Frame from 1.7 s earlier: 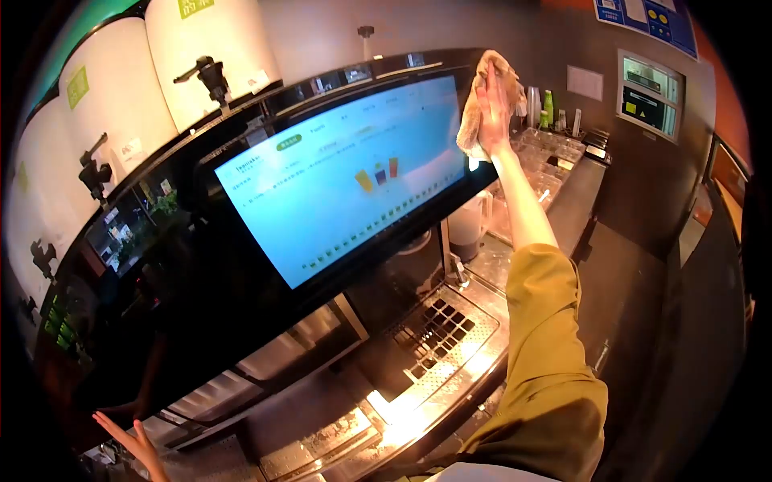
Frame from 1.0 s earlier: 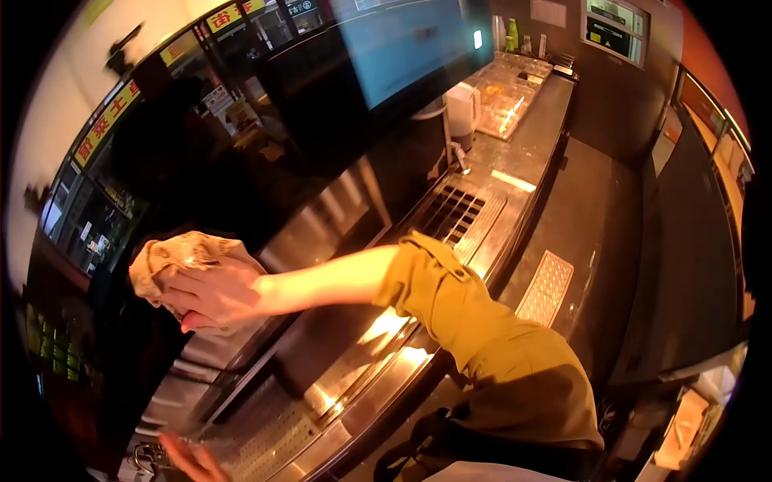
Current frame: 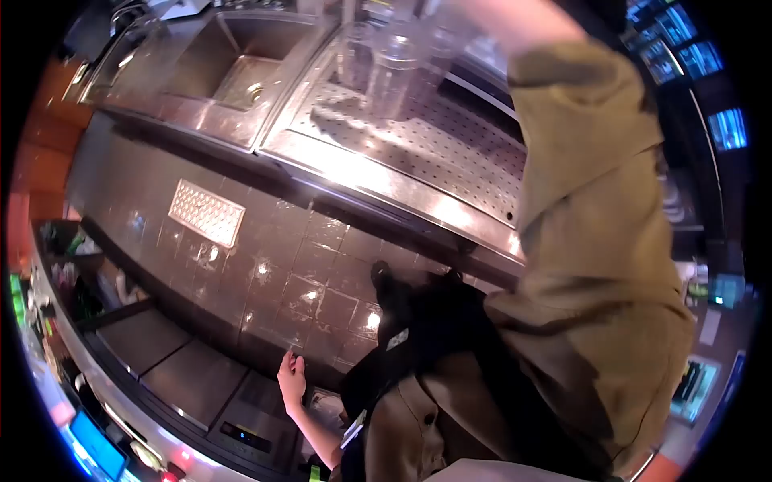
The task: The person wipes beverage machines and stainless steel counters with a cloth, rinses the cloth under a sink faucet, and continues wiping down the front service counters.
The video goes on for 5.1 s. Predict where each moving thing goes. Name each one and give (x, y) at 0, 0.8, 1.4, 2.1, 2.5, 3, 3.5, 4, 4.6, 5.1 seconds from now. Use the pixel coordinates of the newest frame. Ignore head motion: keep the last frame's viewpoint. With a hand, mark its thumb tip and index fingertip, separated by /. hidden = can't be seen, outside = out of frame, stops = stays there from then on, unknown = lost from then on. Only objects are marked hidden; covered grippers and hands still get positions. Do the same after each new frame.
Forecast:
beige patterned cleaning cloth: (528, 68) (513, 231) (617, 308) (638, 307) (646, 308) (658, 320) (665, 319) (673, 330) stops
left hand: (300, 359)/(291, 351) (417, 252)/(411, 231) (573, 311)/(575, 295) (625, 301)/(623, 293) (649, 314)/(649, 307) (660, 334)/(660, 328) (667, 325)/(666, 323) (675, 327)/(674, 325) (674, 339)/(673, 337) (667, 348)/(667, 344)
right hand: (305, 17)/(279, 10) (509, 240)/(518, 217) (615, 308)/(621, 301) (641, 304)/(641, 299) (647, 305)/(650, 300) (658, 317)/(662, 312) (661, 326)/(665, 319) (671, 330)/(673, 327) (682, 329)/(680, 329) (677, 328)/(680, 327)

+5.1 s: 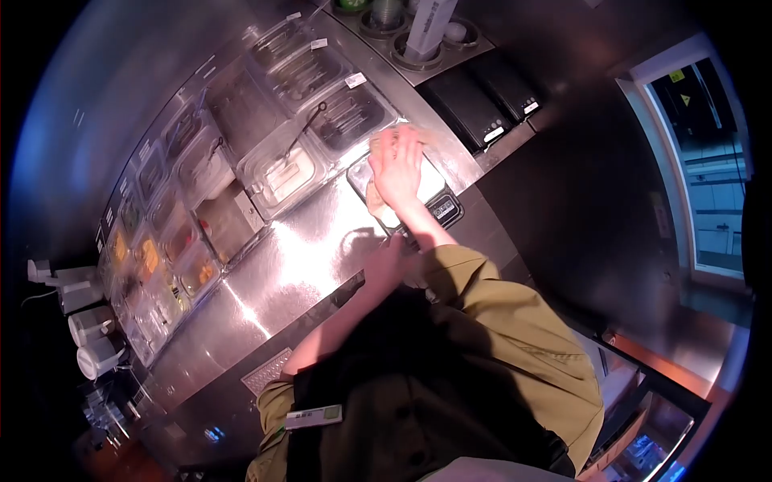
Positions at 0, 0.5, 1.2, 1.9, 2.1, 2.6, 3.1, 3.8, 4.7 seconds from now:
beige patterned cleaning cloth: (386, 171) (437, 163) (446, 163) (413, 218) (404, 233) (466, 176) (482, 224) (242, 313) (156, 411)
digital kitchen scale: (410, 193) (398, 186) (361, 218) (280, 326) (306, 316) (378, 238) (354, 232) (311, 291) hidden
left hand: (414, 257)/(397, 244) (399, 242)/(382, 228) (335, 231)/(318, 229) (245, 340)/(252, 330) (269, 322)/(276, 312) (342, 246)/(349, 240) (359, 257)/(368, 259) (303, 451)/(305, 451) (275, 465)/(279, 466)
right hand: (370, 163)/(389, 134) (434, 184)/(435, 162) (447, 156)/(454, 137) (301, 317)/(289, 306) (391, 231)/(392, 212) (463, 175)/(464, 163) (499, 186)/(493, 174) (255, 334)/(235, 317) (169, 422)/(156, 416)

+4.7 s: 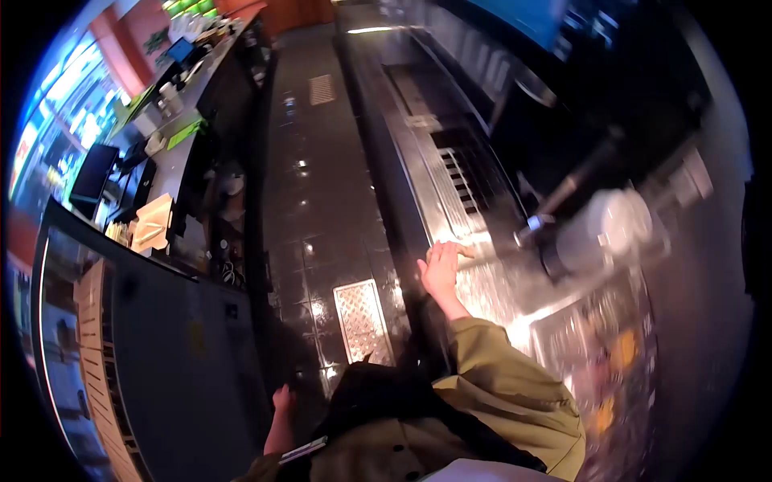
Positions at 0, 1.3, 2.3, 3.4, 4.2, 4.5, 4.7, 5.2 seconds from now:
beige patterned cleaning cloth: (454, 253) (367, 52) (389, 20) (370, 30) (374, 32) (371, 25) stops
left hand: (286, 382)/(287, 391) (268, 167)/(266, 170) (312, 36)/(312, 38) (375, 28)/(373, 31) (380, 29)/(381, 30) (378, 22)/(380, 22) (380, 24)/(381, 24) (379, 17)/(382, 17)
right hand: (422, 261)/(443, 242) (356, 57)/(358, 51) (394, 11)/(400, 15) (378, 27)/(377, 30) (388, 27)/(392, 28) (399, 15)/(407, 14) (398, 13)/(405, 14) (382, 24)/(382, 25)

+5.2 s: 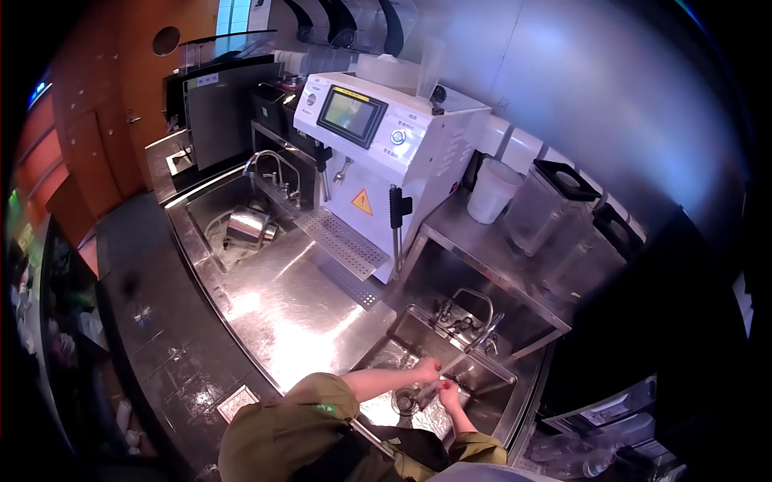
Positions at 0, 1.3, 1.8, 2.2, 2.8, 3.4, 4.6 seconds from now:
beige patterned cleaning cloth: (419, 394) (424, 391) (456, 388) (441, 384) (436, 395) (430, 418) outside
left hand: (439, 380)/(436, 372) (439, 373)/(439, 376) (469, 373)/(469, 377) (447, 386)/(447, 382) (434, 392)/(430, 399) (444, 400)/(442, 407) outside
right hand: (436, 385)/(436, 385) (485, 353)/(499, 346) (461, 379)/(449, 373) (451, 373)/(447, 364) (449, 386)/(445, 390) (435, 403)/(435, 403) outside

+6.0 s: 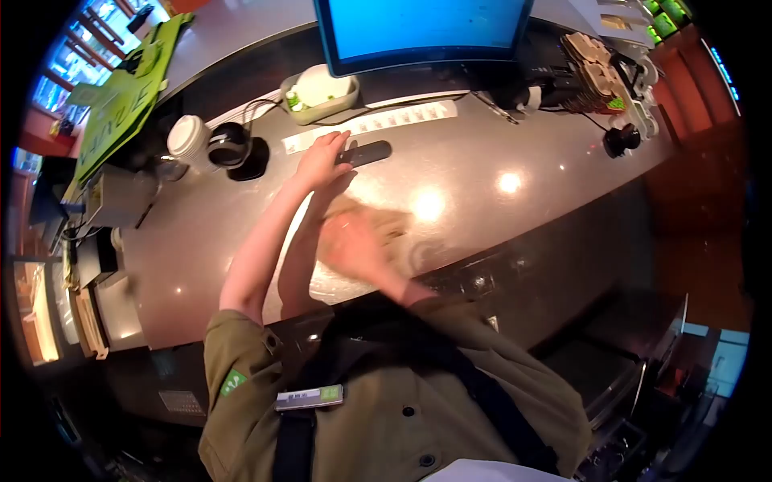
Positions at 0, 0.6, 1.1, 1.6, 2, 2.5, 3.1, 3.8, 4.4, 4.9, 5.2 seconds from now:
beige patterned cleaning cloth: (364, 239) (499, 124) (335, 145) (209, 219) (169, 271) (142, 315) (236, 295) (474, 165) (479, 137) stops
black remote control: (363, 154) (269, 217) (210, 271) (182, 321) (206, 415) (252, 450) (195, 287) (197, 258) stops
white strip of printed labels: (372, 123) (372, 123) (372, 123) (372, 123) (372, 123) (372, 123) (372, 123) (372, 123) (380, 123) (365, 122) (346, 139)
left hand: (346, 163)/(347, 133) (264, 239)/(242, 213) (217, 289)/(193, 279) (197, 334)/(175, 333) (231, 420)/(213, 428) (273, 448)/(260, 460) (197, 302)/(189, 287) (304, 147)/(298, 144) (307, 145)/(291, 138) (345, 139)/(338, 134) (335, 153)/(330, 151)
right hand: (333, 247)/(332, 231) (480, 147)/(494, 130) (344, 183)/(350, 153) (219, 245)/(212, 215) unknown

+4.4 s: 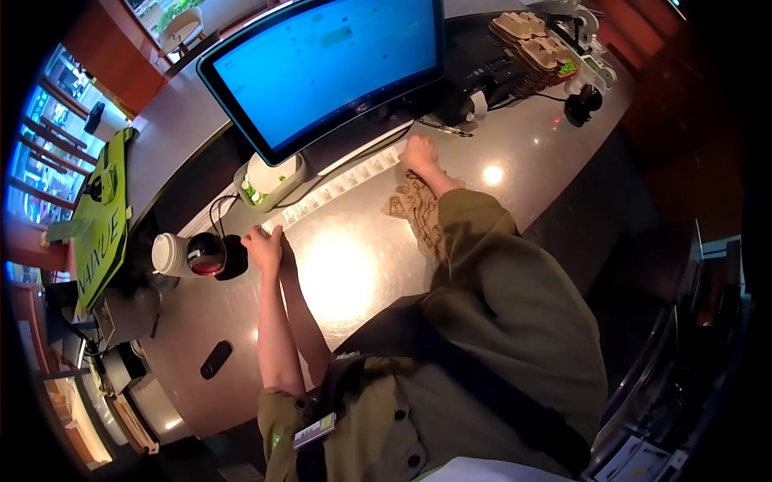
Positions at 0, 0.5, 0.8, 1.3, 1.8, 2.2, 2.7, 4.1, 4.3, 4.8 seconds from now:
beige patterned cleaning cloth: (417, 211) (417, 211) (417, 211) (417, 211) (417, 211) (417, 211) (309, 261) (350, 261) (412, 222) (323, 321)
white strip of printed labels: (338, 184) (319, 195) (308, 216) (336, 177) (337, 180) (352, 156) stops
round black barcode scanner: (209, 254) (209, 254) (209, 254) (209, 254) (209, 254) (209, 254) (209, 254) (208, 236) (210, 235) (206, 248)
left hand: (276, 231)/(260, 227) (305, 221)/(299, 216) (301, 237)/(297, 234) (309, 217)/(301, 207) (287, 264)/(287, 259) (285, 270)/(284, 264) (216, 276)/(189, 283) (230, 233)/(192, 251) (231, 235)/(194, 247) (243, 260)/(218, 250)
right hand: (404, 152)/(414, 142) (333, 194)/(337, 188) (322, 225)/(325, 225) (346, 149)/(353, 154) (326, 145)/(331, 144) (344, 157)/(343, 144) (334, 269)/(321, 241) (337, 272)/(321, 249) (382, 203)/(383, 177) (317, 304)/(305, 286)

